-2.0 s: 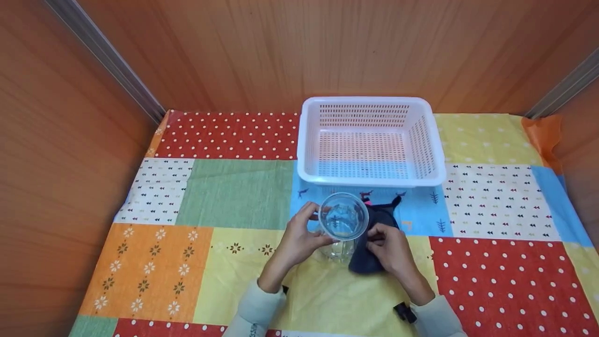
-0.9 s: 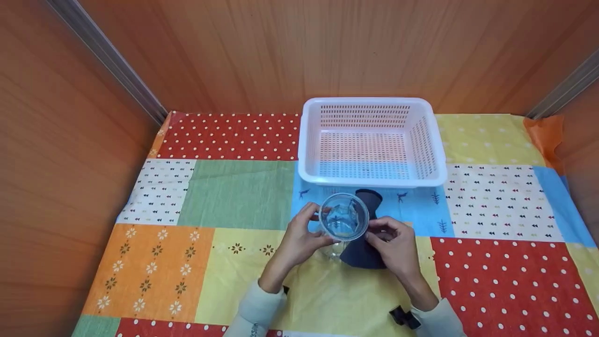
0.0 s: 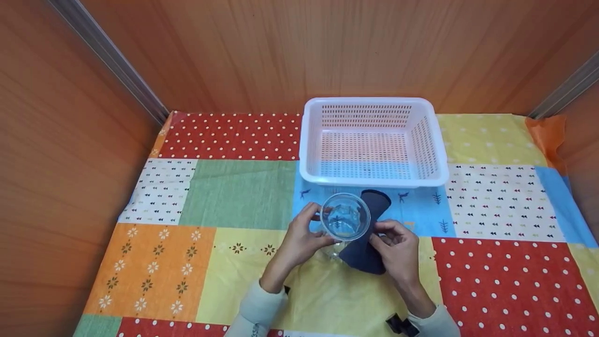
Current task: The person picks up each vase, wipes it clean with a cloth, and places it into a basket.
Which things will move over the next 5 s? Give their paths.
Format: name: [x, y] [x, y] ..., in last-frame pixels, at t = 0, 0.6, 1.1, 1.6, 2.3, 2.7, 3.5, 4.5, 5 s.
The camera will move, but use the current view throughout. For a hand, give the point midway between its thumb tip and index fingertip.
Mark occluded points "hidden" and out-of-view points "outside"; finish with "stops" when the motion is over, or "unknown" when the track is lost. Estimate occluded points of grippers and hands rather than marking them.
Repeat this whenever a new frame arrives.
right hand: [367, 230] [363, 231] [363, 235] [365, 239] [367, 245] [366, 244] [363, 234] [365, 230] [366, 229]

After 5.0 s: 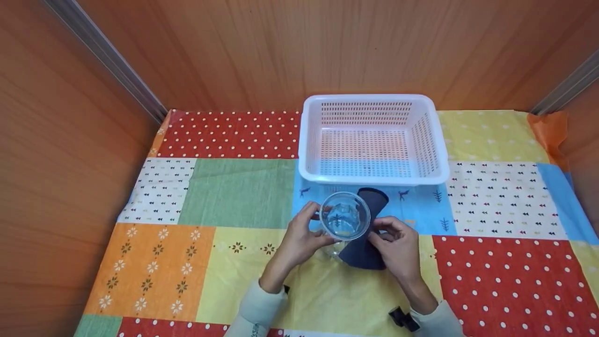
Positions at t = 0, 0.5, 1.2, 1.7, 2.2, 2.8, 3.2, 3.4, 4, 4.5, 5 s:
right hand: [366, 228] [363, 226] [365, 234] [365, 239] [367, 240] [363, 234] [362, 228] [363, 228] [365, 229] [361, 235] [359, 240]

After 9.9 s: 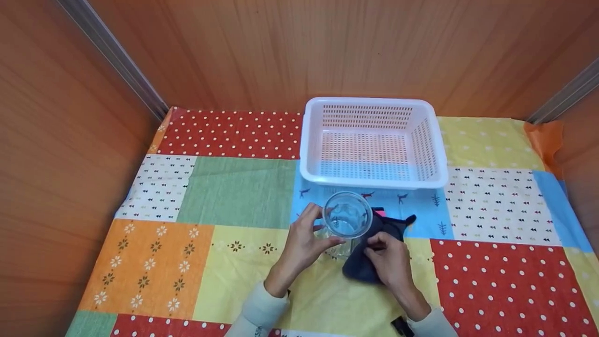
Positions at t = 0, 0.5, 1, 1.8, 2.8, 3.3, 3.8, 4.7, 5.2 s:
right hand: [362, 247] [361, 238] [360, 235] [363, 242] [362, 249] [361, 245] [361, 236] [362, 234] [362, 239]

